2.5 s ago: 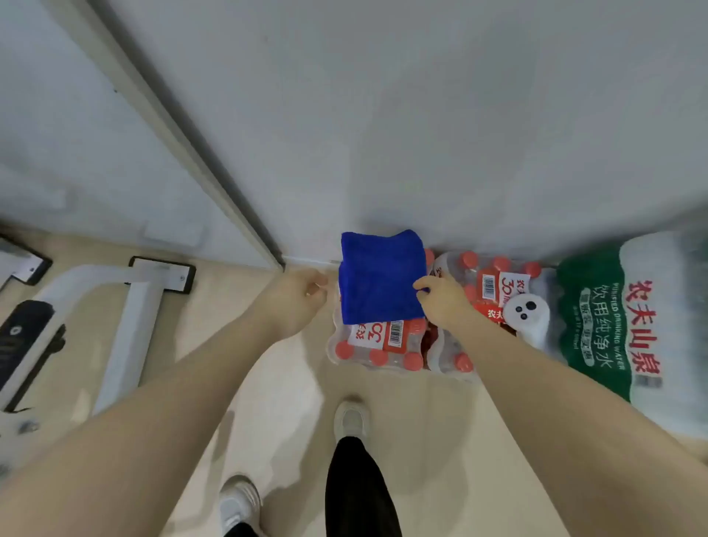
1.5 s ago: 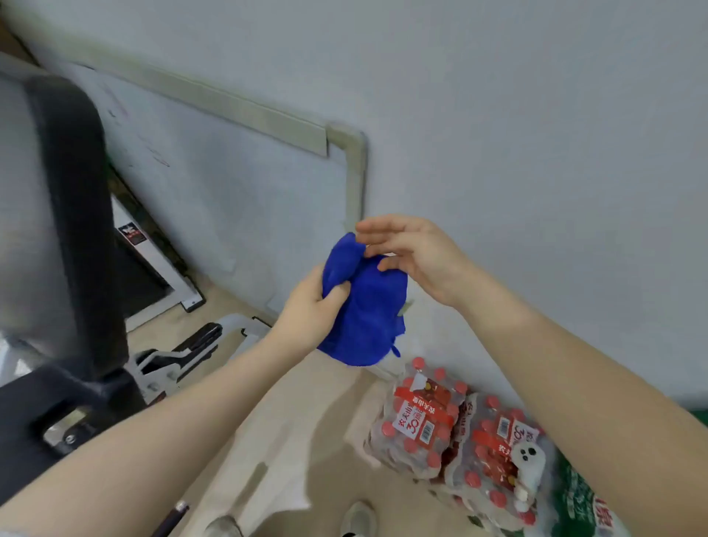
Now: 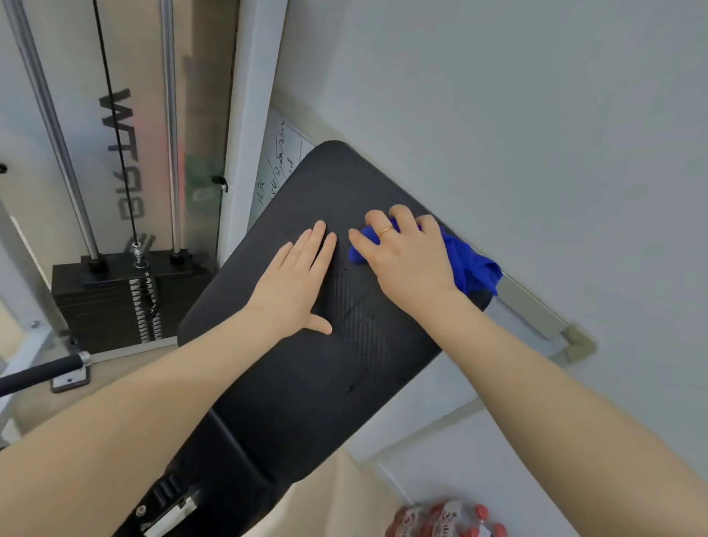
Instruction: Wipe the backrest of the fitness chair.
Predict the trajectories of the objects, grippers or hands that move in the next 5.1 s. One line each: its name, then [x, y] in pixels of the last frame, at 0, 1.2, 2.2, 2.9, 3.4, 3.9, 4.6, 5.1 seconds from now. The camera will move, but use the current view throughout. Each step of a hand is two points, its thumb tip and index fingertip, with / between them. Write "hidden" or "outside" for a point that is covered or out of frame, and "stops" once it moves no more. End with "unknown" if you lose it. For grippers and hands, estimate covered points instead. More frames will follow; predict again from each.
blue towel: [456, 258] [472, 243] [447, 231] [381, 193] [338, 217] [368, 223] [423, 234] [446, 249]
left hand: [336, 327]/[329, 230] [338, 327]/[331, 229] [283, 284]/[264, 198] [278, 295]/[250, 220] [275, 294]/[249, 250] [273, 292]/[225, 241] [294, 344]/[264, 260] [301, 350]/[264, 262]
right hand: [391, 262]/[369, 237] [405, 229]/[391, 221] [388, 221]/[370, 207] [311, 170]/[306, 164] [264, 203]/[262, 197] [299, 212]/[288, 202] [360, 226]/[350, 211] [386, 236]/[375, 222]

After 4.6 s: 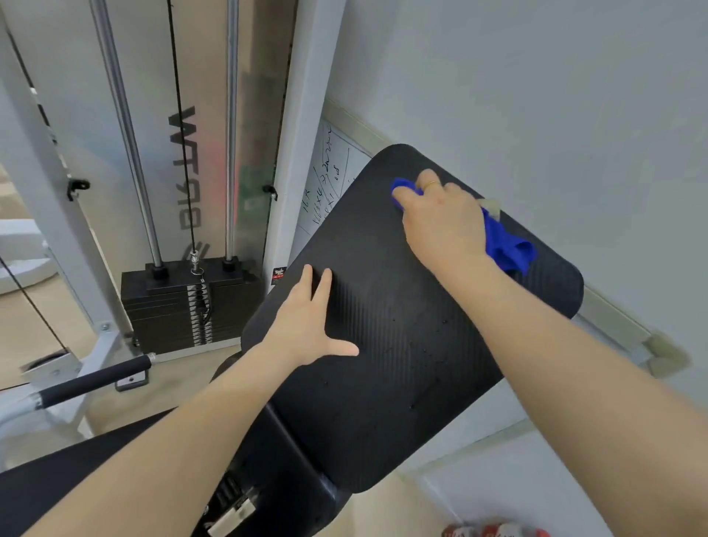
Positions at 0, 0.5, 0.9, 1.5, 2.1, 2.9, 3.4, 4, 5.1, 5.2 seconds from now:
blue towel: [496, 237] [524, 251] [507, 317] [540, 346] [610, 346] [498, 362] [456, 293] [385, 282] [373, 282] [371, 302]
left hand: [359, 349]/[326, 266] [363, 356]/[327, 267] [365, 355]/[354, 290] [427, 415]/[391, 324] [422, 412]/[390, 338] [393, 407]/[392, 344] [309, 357]/[300, 301] [319, 333]/[285, 267] [305, 325]/[285, 276] [305, 325]/[282, 278]
right hand: [425, 229]/[417, 214] [455, 239]/[444, 225] [440, 319]/[425, 307] [471, 343]/[453, 334] [541, 332]/[516, 328] [429, 348]/[424, 352] [398, 282]/[385, 264] [323, 262]/[318, 264] [315, 278]/[312, 269] [310, 305]/[305, 293]

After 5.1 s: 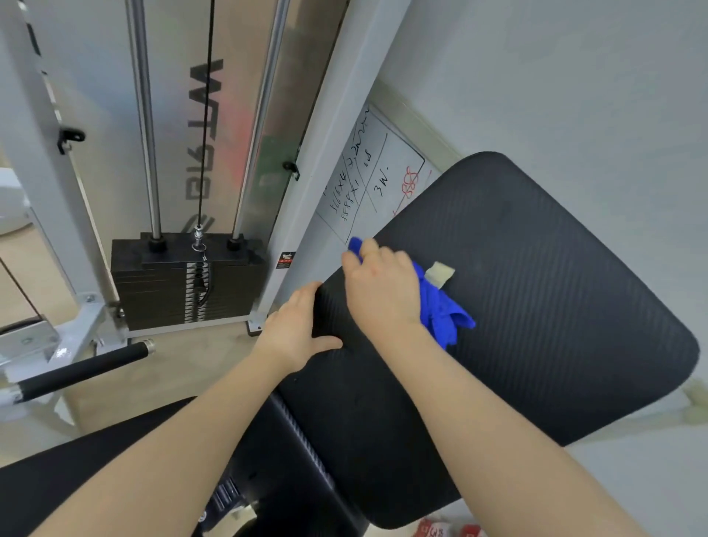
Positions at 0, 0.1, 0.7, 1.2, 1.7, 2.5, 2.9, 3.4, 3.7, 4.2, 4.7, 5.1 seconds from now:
blue towel: [431, 304] [427, 328] [496, 369] [574, 416] [598, 445] [613, 423] [531, 422] [463, 341] [431, 329] [441, 347] [398, 339] [351, 302]
left hand: [344, 341]/[321, 281] [343, 341]/[319, 282] [346, 363]/[332, 296] [457, 427]/[426, 324] [474, 415]/[444, 342] [412, 422]/[372, 347] [357, 423]/[313, 350] [341, 408]/[297, 329] [344, 408]/[292, 323] [295, 363]/[277, 320] [297, 362]/[276, 333] [294, 363]/[272, 340]
right hand: [363, 291]/[361, 281] [356, 321]/[350, 307] [420, 350]/[412, 343] [489, 404]/[488, 397] [519, 446]/[517, 446] [552, 397]/[527, 391] [472, 451]/[464, 458] [387, 358]/[384, 358] [358, 352]/[356, 347] [378, 361]/[371, 362] [342, 368]/[335, 363] [283, 294]/[278, 290]

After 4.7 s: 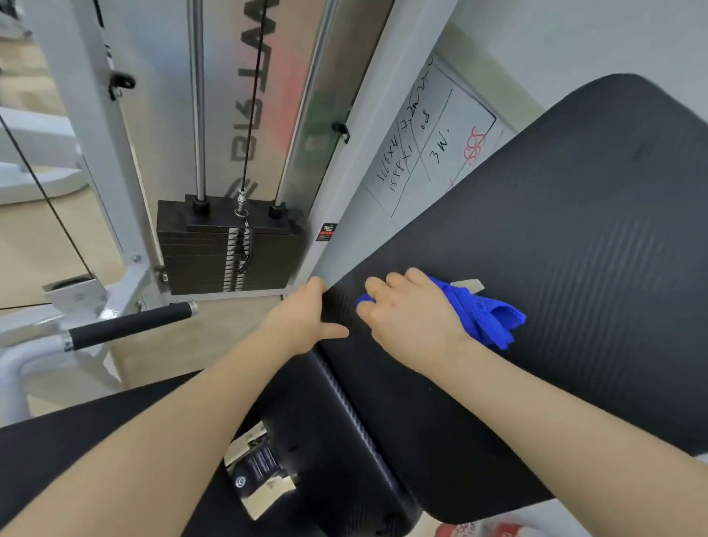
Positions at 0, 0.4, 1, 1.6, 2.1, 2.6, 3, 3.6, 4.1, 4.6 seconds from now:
blue towel: [471, 312] [416, 267] [501, 276] [598, 285] [507, 387] [637, 369] outside outside [676, 471] [638, 473]
left hand: [348, 332]/[325, 299] [345, 332]/[321, 307] [345, 330]/[312, 289] [400, 355]/[386, 277] [413, 379]/[403, 292] [416, 382]/[398, 296] [444, 386]/[431, 299] [485, 443]/[476, 326] [482, 440]/[476, 340] [468, 441]/[448, 354]
right hand: [401, 341]/[395, 334] [339, 253]/[332, 250] [423, 258]/[416, 248] [501, 257]/[492, 246] [424, 353]/[414, 331] [565, 309]/[535, 285] [651, 281]/[635, 274] [690, 321]/[645, 306] [586, 447]/[561, 434] [543, 458]/[541, 453]

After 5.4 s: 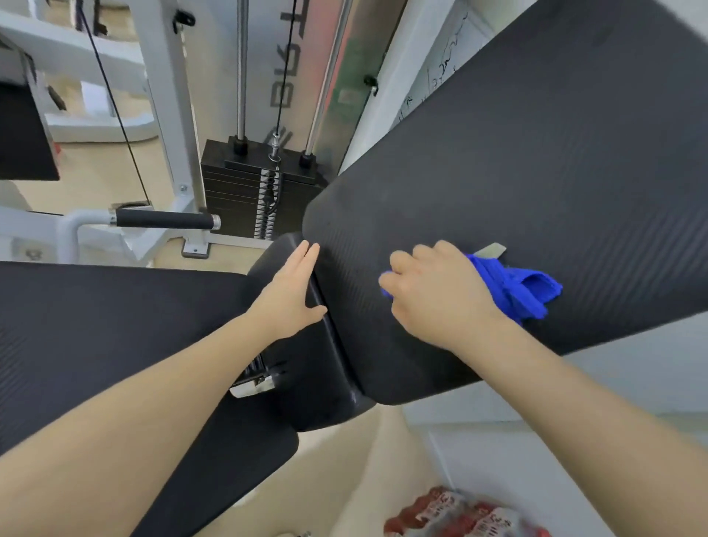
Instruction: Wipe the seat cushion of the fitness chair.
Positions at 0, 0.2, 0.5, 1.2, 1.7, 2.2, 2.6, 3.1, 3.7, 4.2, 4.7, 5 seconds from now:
blue towel: [503, 283] [504, 301] [417, 219] [426, 235] [387, 196] [374, 211] [399, 264] [385, 279] [390, 277] [389, 278] [434, 273] [481, 409]
left hand: [328, 308]/[313, 242] [335, 295]/[314, 227] [335, 297]/[318, 227] [334, 299]/[314, 235] [335, 297]/[315, 235] [314, 278]/[296, 227] [311, 276]/[295, 228] [309, 276]/[294, 232] [307, 276]/[287, 234] [292, 307]/[288, 263] [326, 395]/[309, 317] [336, 401]/[309, 320]
right hand: [412, 306]/[413, 304] [424, 324]/[419, 323] [331, 219]/[325, 219] [349, 237]/[344, 235] [317, 188]/[312, 185] [300, 208]/[299, 206] [323, 276]/[322, 272] [317, 289]/[317, 283] [315, 269]/[314, 269] [312, 268]/[311, 272] [354, 265]/[346, 264] [421, 416]/[406, 419]

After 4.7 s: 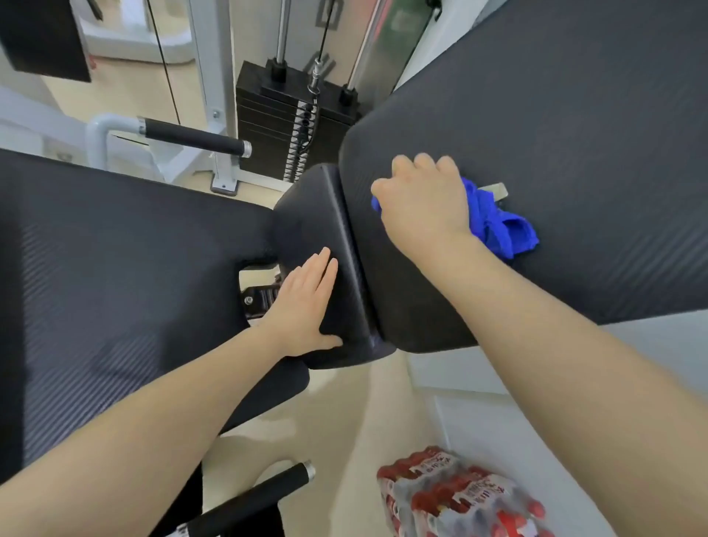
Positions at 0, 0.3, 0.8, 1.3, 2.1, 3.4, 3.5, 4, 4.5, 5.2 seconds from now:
blue towel: [485, 217] [515, 370] [440, 291] [407, 262] [392, 197] [415, 286] [419, 284] [403, 226] [386, 207] [413, 254]
left hand: [343, 336]/[334, 255] [352, 344]/[334, 258] [352, 342]/[339, 261] [310, 307]/[331, 256] [317, 238]/[305, 169] [321, 271]/[308, 200] [321, 271]/[306, 201] [322, 272]/[304, 206] [321, 272]/[303, 204] [325, 297]/[313, 241]
right hand: [393, 198]/[384, 197] [446, 367]/[428, 369] [355, 275]/[354, 275] [331, 243]/[328, 238] [333, 182]/[332, 185] [365, 254]/[356, 264] [361, 254]/[355, 265] [348, 209]/[341, 212] [317, 187]/[313, 182] [351, 244]/[342, 243]

